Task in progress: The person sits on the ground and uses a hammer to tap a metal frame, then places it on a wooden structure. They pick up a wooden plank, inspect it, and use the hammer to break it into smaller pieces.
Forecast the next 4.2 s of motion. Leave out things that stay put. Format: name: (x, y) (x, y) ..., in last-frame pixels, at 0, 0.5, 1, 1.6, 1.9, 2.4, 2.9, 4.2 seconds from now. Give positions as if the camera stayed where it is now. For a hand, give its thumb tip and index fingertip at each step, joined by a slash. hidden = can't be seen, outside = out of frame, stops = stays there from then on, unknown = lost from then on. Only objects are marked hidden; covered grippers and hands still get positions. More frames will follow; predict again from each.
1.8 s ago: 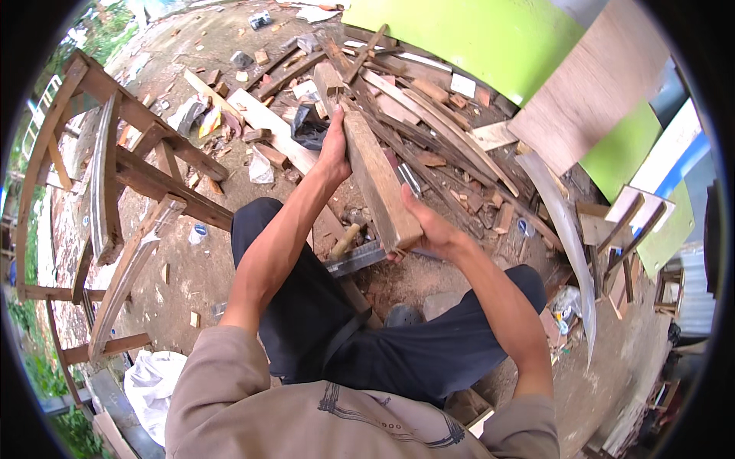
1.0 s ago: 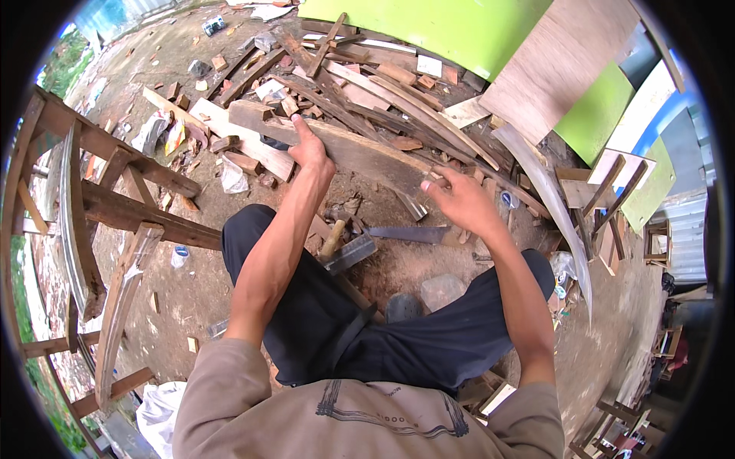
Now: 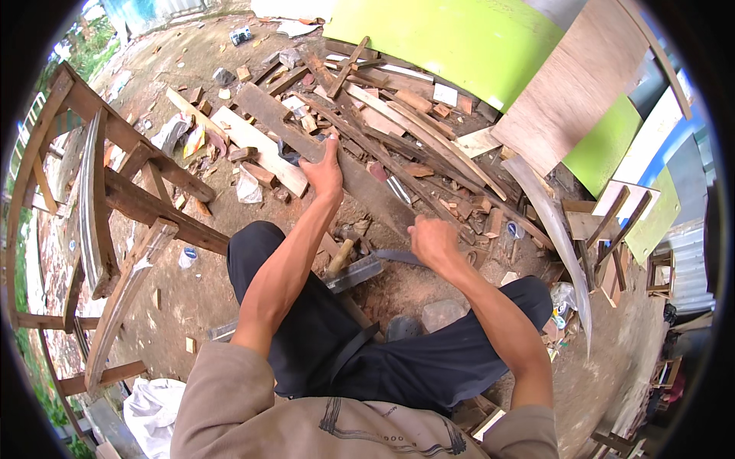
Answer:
notched wooden plank: (335, 164) (392, 167) (408, 178) (353, 189) (291, 237) (208, 331) (133, 235) (143, 203)
left hand: (333, 136)/(311, 146) (412, 198)/(384, 172) (422, 216)/(389, 182) (373, 212)/(332, 195) (311, 246)/(272, 244) (225, 323)/(204, 333) (114, 236)/(116, 238) (142, 237)/(142, 245)
right hand: (409, 229)/(422, 232) (420, 169)/(421, 164) (428, 158)/(421, 157) (369, 155)/(354, 167) (329, 264)/(335, 229) (316, 375)/(281, 322) (172, 294)/(168, 244) (163, 240)/(183, 211)

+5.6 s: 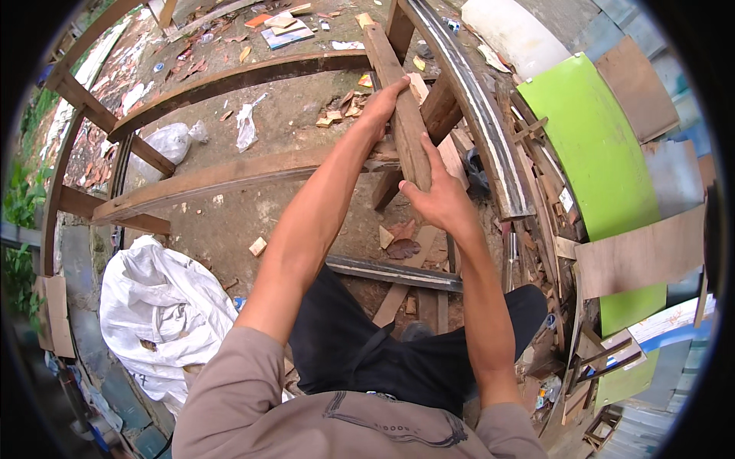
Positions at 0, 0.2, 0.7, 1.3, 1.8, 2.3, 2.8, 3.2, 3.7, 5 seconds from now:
notched wooden plank: (404, 112) (401, 106) (394, 102) (362, 267) (367, 263) (372, 264) (370, 263) (369, 263) (367, 263) (374, 264)
left hand: (409, 77)/(410, 94) (405, 74)/(402, 88) (392, 72)/(376, 82) (361, 253)/(350, 259) (370, 267)/(364, 277) (364, 250)/(354, 263) (344, 248)/(334, 262) (344, 249)/(336, 260) (326, 240)/(315, 257) (329, 242)/(314, 259)
right hand: (407, 188)/(427, 139) (407, 183)/(425, 133) (411, 185)/(426, 134) (421, 285)/(414, 258) (424, 285)/(419, 260) (425, 282)/(419, 264) (425, 283)/(418, 264) (425, 281)/(419, 264) (425, 283)/(419, 264) (421, 277)/(420, 264)

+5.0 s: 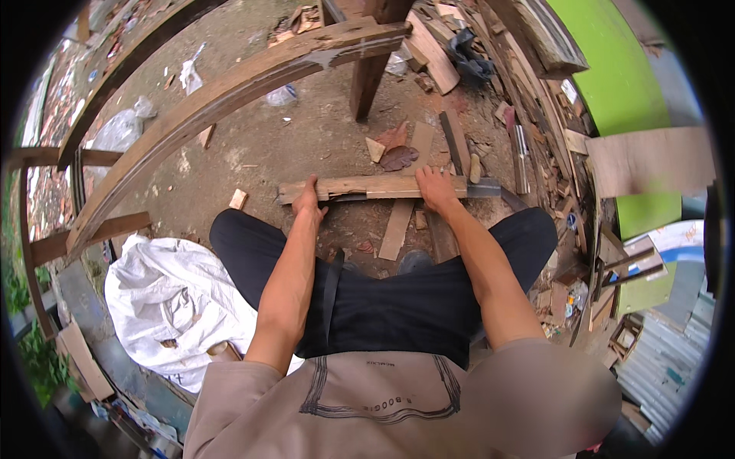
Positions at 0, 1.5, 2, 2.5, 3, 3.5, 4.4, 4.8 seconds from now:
notched wooden plank: (372, 186) (352, 187) (358, 184) (399, 161) (377, 173) (356, 25) (369, 9) (373, 13)
left hand: (316, 174)/(306, 196) (282, 175)/(270, 190) (285, 173)/(272, 179) (321, 209)/(300, 183) (305, 211)/(289, 182) (249, 19)/outside outside/(342, 3) outside/(343, 5)
right hand: (428, 192)/(424, 177) (428, 199)/(422, 174) (427, 186)/(422, 168) (481, 141)/(474, 124) (479, 169)/(474, 130) (439, 161)/(457, 129) (406, 45)/(387, 50) (405, 37)/(382, 45)

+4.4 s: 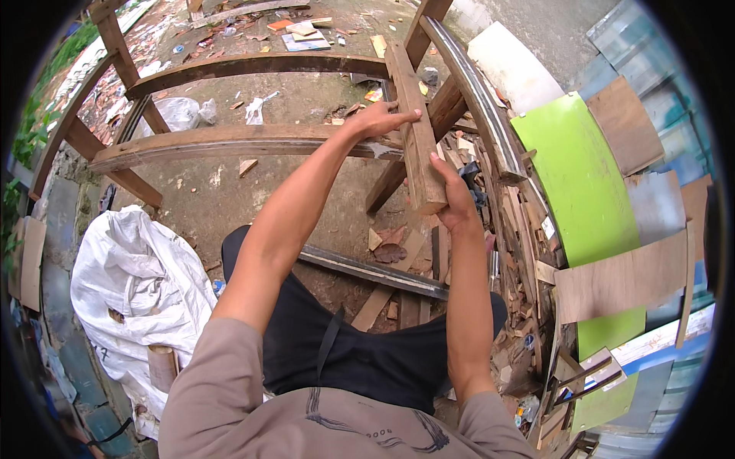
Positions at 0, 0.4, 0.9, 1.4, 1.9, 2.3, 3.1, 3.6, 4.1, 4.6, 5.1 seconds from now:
notched wooden plank: (416, 124) (416, 127) (417, 128) (415, 125) (414, 114) (411, 105) stops
left hand: (422, 116)/(398, 113) (421, 117)/(397, 115) (418, 117)/(395, 114) (424, 118)/(394, 134) (421, 112)/(393, 134) (422, 115)/(393, 132) (424, 116)/(391, 137) (423, 113)/(395, 130) (420, 113)/(392, 131) (421, 113)/(390, 133) (418, 111)/(392, 127)
right hand: (431, 154)/(416, 155) (431, 149)/(414, 152) (431, 147)/(414, 153) (434, 174)/(424, 179) (430, 154)/(420, 160) (427, 139)/(417, 147) (430, 138)/(419, 150) (429, 136)/(419, 146) (437, 147)/(422, 157) stops

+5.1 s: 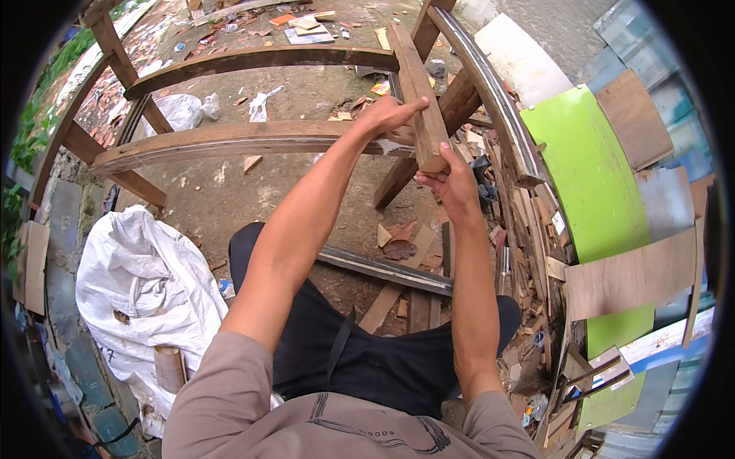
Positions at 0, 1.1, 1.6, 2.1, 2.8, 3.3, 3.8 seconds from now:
left hand: (428, 104)/(401, 121) (433, 107)/(403, 126) (433, 106)/(403, 127) (434, 107)/(404, 127) (434, 105)/(405, 127) (410, 82)/(412, 101) (393, 44)/(413, 73)
right hand: (445, 144)/(428, 151) (447, 146)/(432, 156) (447, 144)/(432, 158) (446, 144)/(439, 152) (425, 151)/(451, 130) stops

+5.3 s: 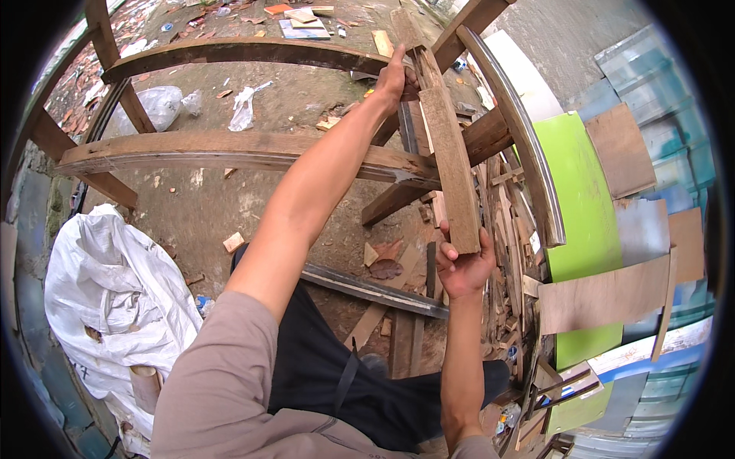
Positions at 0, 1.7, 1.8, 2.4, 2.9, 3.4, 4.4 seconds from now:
notched wooden plank: (441, 124) (364, 274) (365, 277) (415, 298) (405, 290) (393, 281) (437, 288)
left hand: (403, 46)/(415, 79) (313, 239)/(375, 249) (314, 240)/(375, 252) (409, 292)/(421, 306) (397, 266)/(416, 280) (385, 258)/(394, 264) (451, 284)/(433, 275)
right hand: (486, 229)/(455, 214) (410, 357)/(438, 330) (410, 359)/(436, 332) (513, 399)/(529, 385) (471, 341)/(481, 333) (406, 364)/(433, 346) (408, 363)/(435, 344)

